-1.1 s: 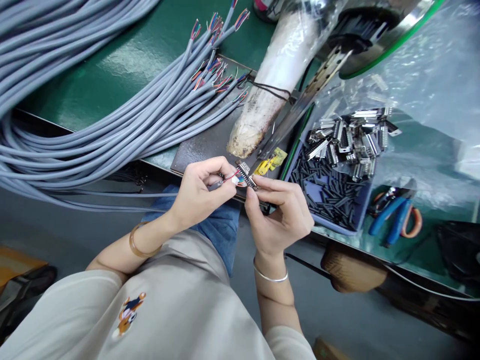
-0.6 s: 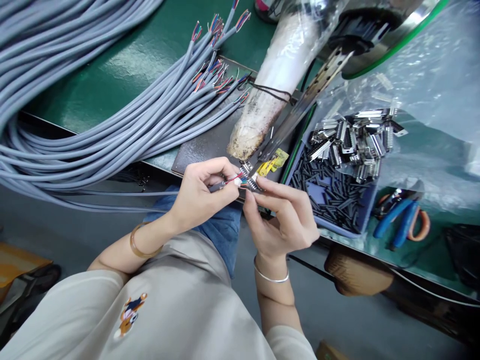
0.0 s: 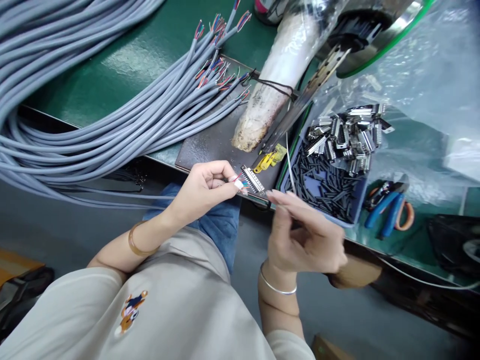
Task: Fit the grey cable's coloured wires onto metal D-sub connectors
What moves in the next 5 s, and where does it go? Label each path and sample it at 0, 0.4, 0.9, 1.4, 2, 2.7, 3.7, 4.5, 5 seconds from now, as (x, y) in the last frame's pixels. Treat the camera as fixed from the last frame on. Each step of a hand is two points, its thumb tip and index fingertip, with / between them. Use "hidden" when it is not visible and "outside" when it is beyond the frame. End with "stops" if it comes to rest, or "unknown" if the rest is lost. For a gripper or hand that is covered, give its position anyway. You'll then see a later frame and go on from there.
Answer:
metal D-sub connector: (253, 180) (248, 174) (250, 168) (253, 167) (250, 169) (249, 169) (248, 164) stops
thin silver solder wire: (289, 168) (271, 166) (273, 161) (272, 161) (272, 163) (272, 161) (271, 156) (274, 161) (272, 162)
left hand: (258, 191)/(235, 190) (248, 183)/(234, 185) (246, 175)/(237, 180) (249, 174)/(238, 180) (244, 177)/(236, 180) (243, 176)/(234, 179) (249, 178)/(237, 176) (258, 186)/(236, 183) (253, 181)/(237, 180)
right hand: (277, 204)/(289, 204) (251, 193)/(254, 196) (254, 188)/(258, 195) (254, 186)/(258, 190) (251, 186)/(253, 194) (248, 188)/(250, 194) (251, 181)/(255, 185) (254, 186)/(257, 190) (250, 184)/(252, 189)

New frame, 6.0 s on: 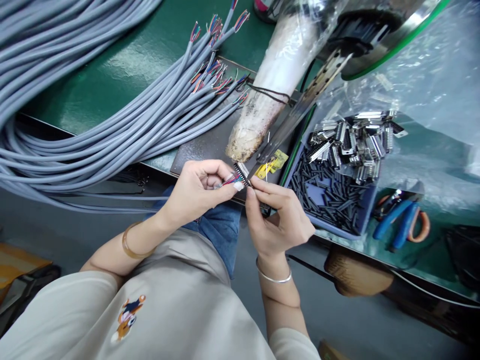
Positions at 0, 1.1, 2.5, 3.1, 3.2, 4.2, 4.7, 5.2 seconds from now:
metal D-sub connector: (243, 174) (242, 183) (250, 206) (250, 210) (244, 207) (240, 195) (241, 186) (245, 177)
grey cable with coloured wires: (217, 186) (218, 192) (219, 210) (219, 212) (212, 216) (210, 213) (213, 200) (216, 190)
thin silver solder wire: (267, 170) (273, 172) (279, 166) (280, 176) (272, 172) (272, 172) (271, 172) (274, 166)
left hand: (259, 193)/(232, 190) (254, 202)/(233, 195) (244, 219)/(235, 217) (237, 222)/(228, 211) (236, 231)/(228, 220) (232, 225)/(231, 212) (239, 202)/(227, 198) (236, 190)/(229, 189)
right hand: (247, 190)/(249, 196) (248, 200)/(250, 203) (258, 202)/(262, 207) (251, 220)/(256, 231) (247, 223)/(251, 230) (248, 208)/(249, 213) (246, 205)/(247, 210) (249, 196)/(250, 203)

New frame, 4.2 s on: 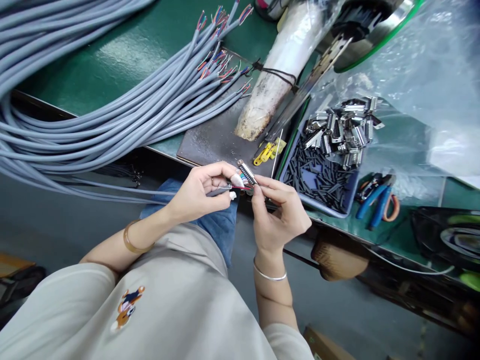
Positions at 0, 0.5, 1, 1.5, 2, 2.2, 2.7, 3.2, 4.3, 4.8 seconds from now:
metal D-sub connector: (247, 174) (248, 166) (252, 157) (252, 154) (254, 154) (252, 154) (250, 156) (249, 158) (251, 182) (258, 246)
grey cable with coloured wires: (219, 191) (221, 179) (225, 169) (226, 166) (227, 166) (226, 166) (224, 168) (223, 172) (225, 190) (226, 238)
left hand: (240, 201)/(239, 189) (246, 180)/(235, 177) (244, 169)/(237, 168) (244, 165)/(237, 165) (246, 164)/(239, 165) (245, 166)/(238, 165) (244, 165)/(236, 166) (243, 169)/(235, 169) (240, 195)/(238, 193) (228, 251)/(231, 242)
right hand: (253, 188)/(255, 191) (251, 185)/(253, 188) (254, 177)/(256, 181) (253, 173)/(256, 176) (253, 172)/(258, 174) (252, 173)/(256, 178) stops

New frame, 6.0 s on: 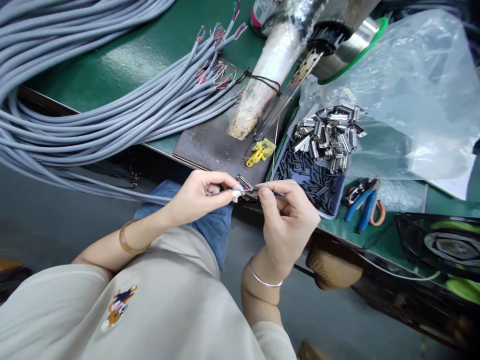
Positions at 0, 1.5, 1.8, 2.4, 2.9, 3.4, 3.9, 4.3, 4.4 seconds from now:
metal D-sub connector: (245, 185) (243, 175) (242, 172) (241, 159) (244, 152) stops
grey cable with coloured wires: (223, 192) (212, 189) (211, 185) (215, 172) (218, 163) stops
thin silver solder wire: (276, 140) (269, 152) (268, 154) (268, 148) hidden hidden hidden hidden hidden
left hand: (243, 197)/(242, 195) (234, 191)/(231, 192) (232, 186)/(231, 188) (232, 171)/(226, 173) (237, 163)/(229, 164) (240, 159)/(230, 161) (239, 162)/(228, 163) stops
right hand: (262, 186)/(256, 192) (265, 188)/(260, 177) (269, 187)/(276, 186) (247, 182)/(250, 185) (250, 174)/(253, 179) (249, 168)/(250, 166) (245, 166)/(247, 167) (247, 168)/(249, 173) (245, 169)/(249, 174)

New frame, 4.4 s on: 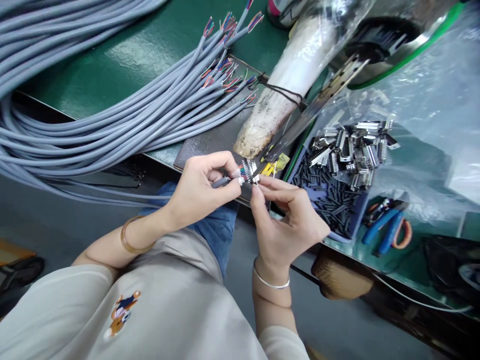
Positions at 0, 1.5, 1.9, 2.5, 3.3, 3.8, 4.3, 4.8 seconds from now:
metal D-sub connector: (251, 171) (249, 191) (243, 211) (239, 221) (234, 212) (234, 208) (184, 213) (184, 213)
grey cable with coloured wires: (221, 182) (217, 200) (218, 209) (214, 220) (202, 218) (201, 216) (161, 213) (161, 213)
left hand: (246, 184)/(234, 186) (239, 198)/(236, 202) (241, 215)/(222, 213) (234, 227)/(219, 225) (222, 217)/(212, 212) (223, 213)/(212, 207) (207, 189)/(206, 193) (181, 137)/(182, 136)

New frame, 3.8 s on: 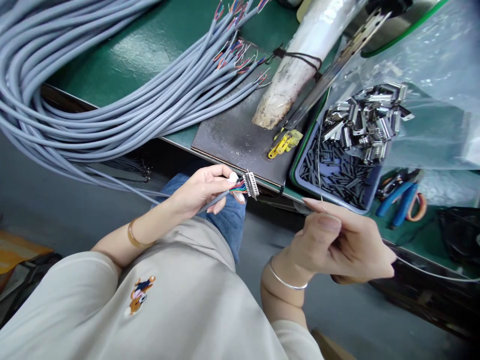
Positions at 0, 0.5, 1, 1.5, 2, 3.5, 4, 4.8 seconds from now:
metal D-sub connector: (251, 185) (201, 196) (201, 196) (201, 196) hidden hidden hidden hidden
grey cable with coloured wires: (217, 197) (178, 197) (178, 197) (178, 197) hidden hidden hidden hidden
grey cable with coloured wires: hidden hidden (203, 114) (257, 234) (237, 180) (234, 183) (234, 184) (237, 182)
thin silver solder wire: (319, 160) (321, 157) (324, 168) (355, 174) (299, 144) (290, 143) stops
left hand: (247, 183)/(232, 183) (227, 165)/(225, 170) (199, 117)/(199, 118) (263, 238)/(271, 245) (252, 185)/(248, 172) (256, 185)/(251, 176) (262, 187)/(251, 177) (271, 188)/(250, 178)
right hand: (316, 213)/(303, 198) (331, 221)/(318, 202) (330, 222)/(332, 206) (317, 209)/(328, 188) (266, 187)/(265, 171) (261, 177)/(262, 180) (267, 179)/(265, 178) (265, 178)/(262, 183)

